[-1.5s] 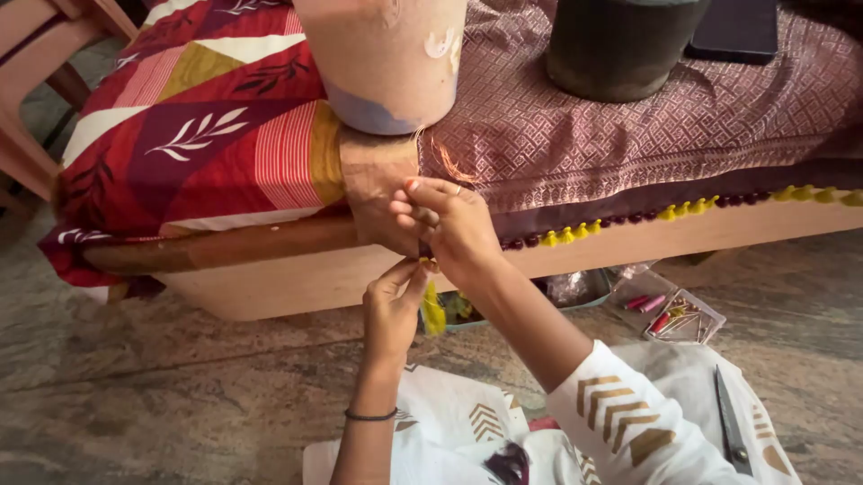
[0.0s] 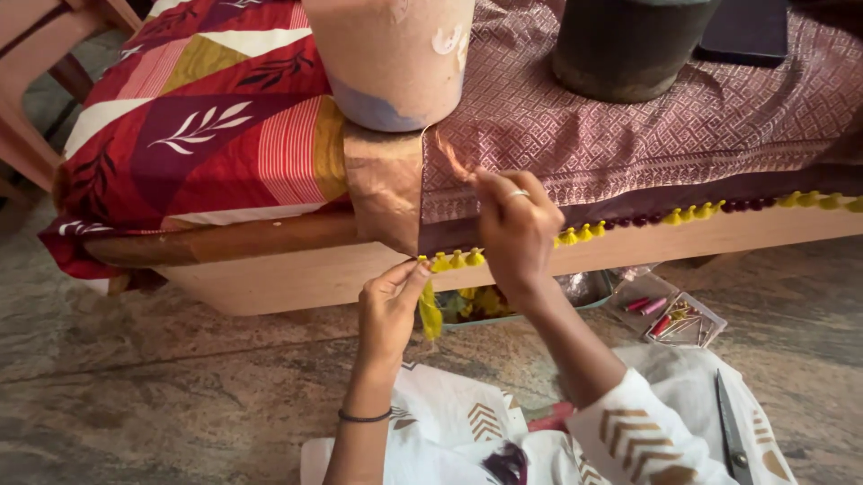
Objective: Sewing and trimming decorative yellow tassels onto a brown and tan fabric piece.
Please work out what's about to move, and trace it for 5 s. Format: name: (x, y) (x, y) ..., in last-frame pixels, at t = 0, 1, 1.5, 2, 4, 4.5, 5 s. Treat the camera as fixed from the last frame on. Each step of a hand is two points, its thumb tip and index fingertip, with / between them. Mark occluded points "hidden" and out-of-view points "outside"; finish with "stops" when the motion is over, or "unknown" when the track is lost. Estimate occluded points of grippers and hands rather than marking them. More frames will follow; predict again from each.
left hand: (424, 266)/(429, 263) (424, 262)/(426, 258) (426, 263)/(425, 258) (427, 262)/(426, 258) (423, 250)/(423, 245) (424, 254)/(425, 248) (426, 262)/(425, 256)
right hand: (476, 179)/(478, 170) (426, 186)/(420, 192) (412, 179)/(412, 191) (413, 187)/(410, 189) outside (614, 454)/(588, 456) (567, 447)/(563, 463)

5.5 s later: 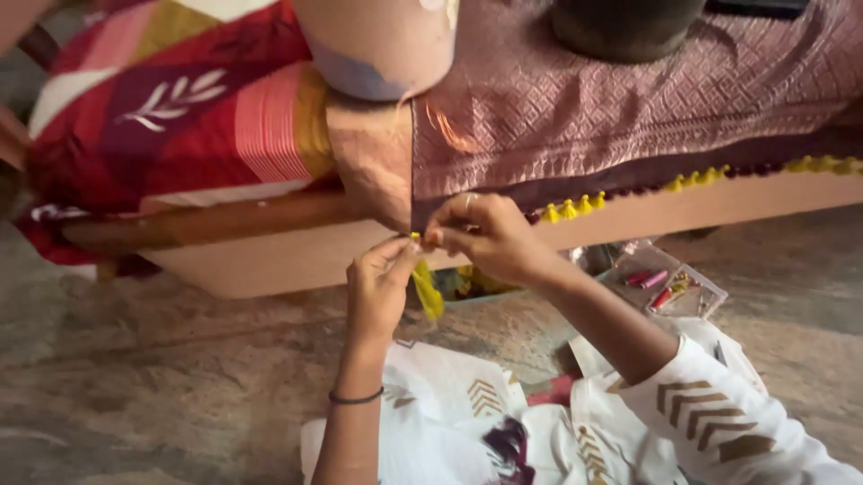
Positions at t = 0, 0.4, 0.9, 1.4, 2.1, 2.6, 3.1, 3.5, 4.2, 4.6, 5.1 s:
yellow thread bundle: (427, 288) (425, 289) (411, 267) (427, 291) (413, 296) (418, 300) (389, 286) (417, 297) (393, 290) (407, 294) (418, 290)
left hand: (415, 244)/(419, 246) (418, 245)/(429, 250) (423, 247)/(425, 248) (415, 251)/(419, 245) (401, 257)/(413, 256) (402, 251)/(408, 248) (398, 258)/(399, 252) (400, 259)/(407, 255) (399, 259)/(395, 251) (389, 253)/(399, 251) (400, 246)/(393, 246)
right hand: (433, 235)/(429, 231) (438, 245)/(433, 244) (394, 229)/(400, 221) (435, 249)/(419, 245) (412, 261)/(409, 250) (438, 242)/(426, 236) (387, 254)/(379, 247) (410, 255)/(407, 249) (376, 234)/(381, 229) (403, 257)/(400, 240) (419, 266)/(407, 244)

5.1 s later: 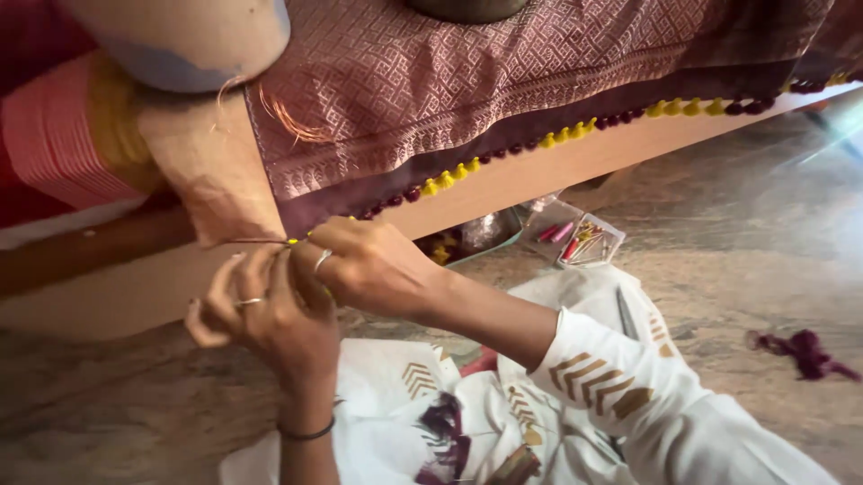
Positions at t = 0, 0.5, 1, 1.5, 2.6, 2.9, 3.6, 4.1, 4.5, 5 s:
yellow thread bundle: (334, 293) (344, 286) (351, 284) (366, 290) (343, 295) (345, 296) (333, 265) (367, 278) (352, 289) (349, 300)
left hand: (298, 252)/(291, 253) (311, 255)/(315, 254) (329, 247)/(328, 242) (352, 268)/(347, 236) (319, 260)/(310, 257) (317, 263)/(311, 256) (307, 252)/(320, 257) (311, 260)/(324, 263) (314, 246)/(316, 251) (330, 259)/(335, 256)
right hand: (323, 269)/(302, 249) (332, 244)/(333, 236) (339, 240)/(330, 244) (338, 237)/(336, 239) (336, 259)/(338, 243) (335, 262)/(323, 247) (337, 262)/(340, 251) (333, 265)/(331, 253) (353, 252)/(356, 256) (348, 268)/(353, 270)

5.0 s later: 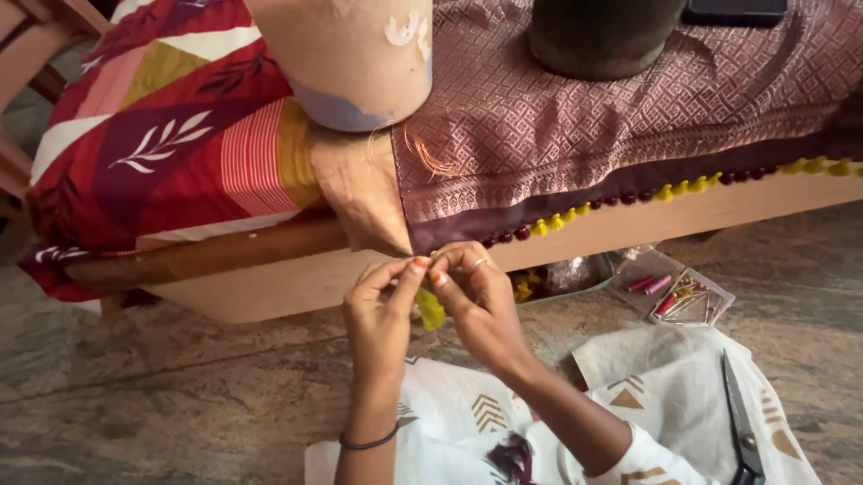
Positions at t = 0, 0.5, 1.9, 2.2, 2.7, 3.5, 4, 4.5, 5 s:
yellow thread bundle: (429, 304) (419, 295) (430, 273) (429, 286) (420, 284) (423, 265) (436, 259) (421, 272) (437, 266)
black-handled scissors: (744, 438) (744, 438) (744, 438) (744, 438) (744, 438) (744, 438) (769, 448) (743, 417) (596, 350)
left hand: (417, 264)/(421, 262) (391, 252)/(386, 252) (394, 236)/(394, 244) (386, 243)/(408, 266) (388, 236)/(401, 244) (424, 245)/(386, 239) (392, 226)/(392, 227) (406, 249)/(400, 251) (409, 248)/(400, 237)
right hand: (432, 275)/(436, 278) (409, 253)/(420, 243) (444, 234)/(447, 232) (443, 230)/(443, 230) (426, 235)/(431, 232) outside outside (716, 463)/(712, 476) (600, 394)/(616, 406)

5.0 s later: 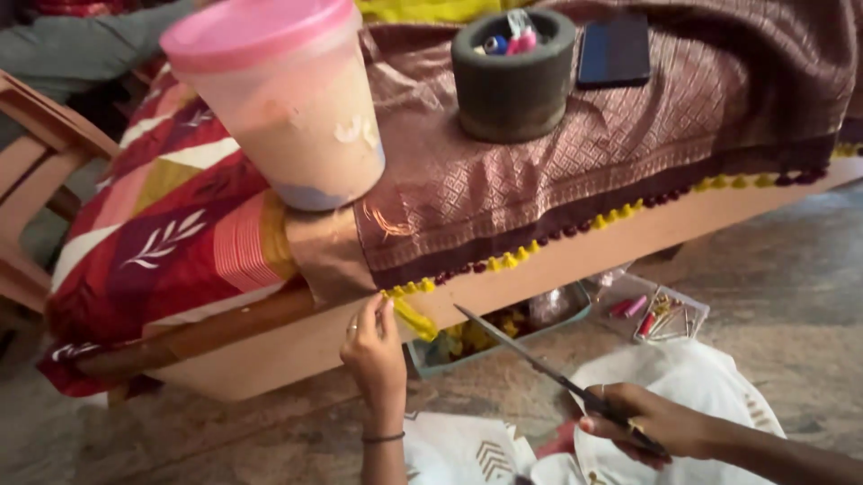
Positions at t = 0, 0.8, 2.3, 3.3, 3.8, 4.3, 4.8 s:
yellow thread bundle: (414, 318) (424, 350) (412, 310) (417, 332) (413, 349) (421, 337) (409, 327)
black-handled scissors: (553, 375) (493, 385) (527, 349) (526, 305) (508, 291) (502, 287) (539, 303)
left hand: (386, 304)/(377, 295) (373, 321)/(378, 318) (394, 294)/(394, 288) (405, 289)/(417, 297) (397, 304)/(415, 308) (403, 303)/(415, 302) (394, 294)/(405, 294)
right hand: (585, 421)/(604, 432) (544, 429)/(552, 429) (566, 386)/(588, 398) (586, 349)/(612, 328) (566, 338)/(573, 301) (554, 325)/(565, 301) (598, 350)/(621, 312)

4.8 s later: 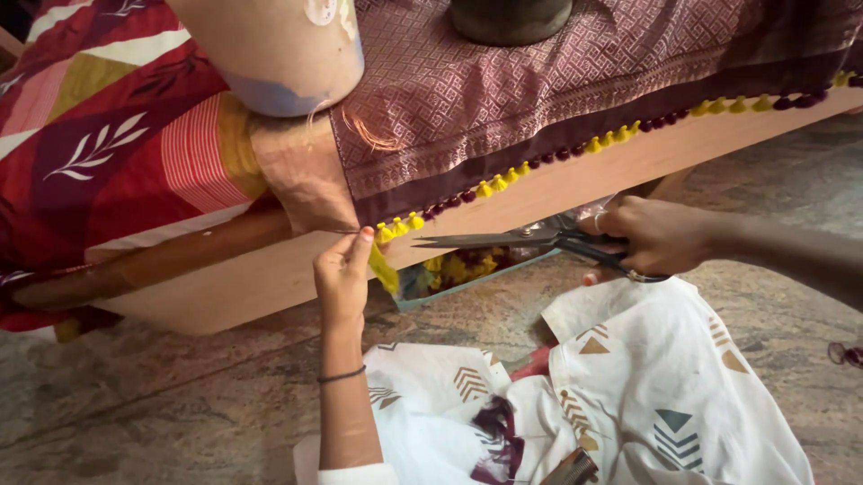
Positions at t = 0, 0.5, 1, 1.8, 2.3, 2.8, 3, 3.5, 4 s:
yellow thread bundle: (383, 269) (389, 314) (380, 277) (379, 278) (388, 299) (377, 301) (409, 311) (503, 367) (554, 372)
black-handled scissors: (526, 238) (478, 231) (461, 232) (460, 236) (467, 239) (632, 482) outside hidden hidden
left hand: (368, 233)/(380, 234) (363, 254)/(381, 252) (362, 254)/(378, 255) (361, 254)/(370, 254) (361, 257)/(373, 255) (353, 277)/(369, 273) (382, 279)/(397, 276) (385, 299)/(390, 294) (374, 296)/(369, 309)
right hand: (582, 287)/(606, 249) (539, 272)/(552, 244) (514, 271)/(521, 244) (524, 278)/(519, 246) (529, 282)/(533, 251) outside (633, 467)/(630, 456) (563, 397)/(561, 393) (656, 380)/(658, 368)

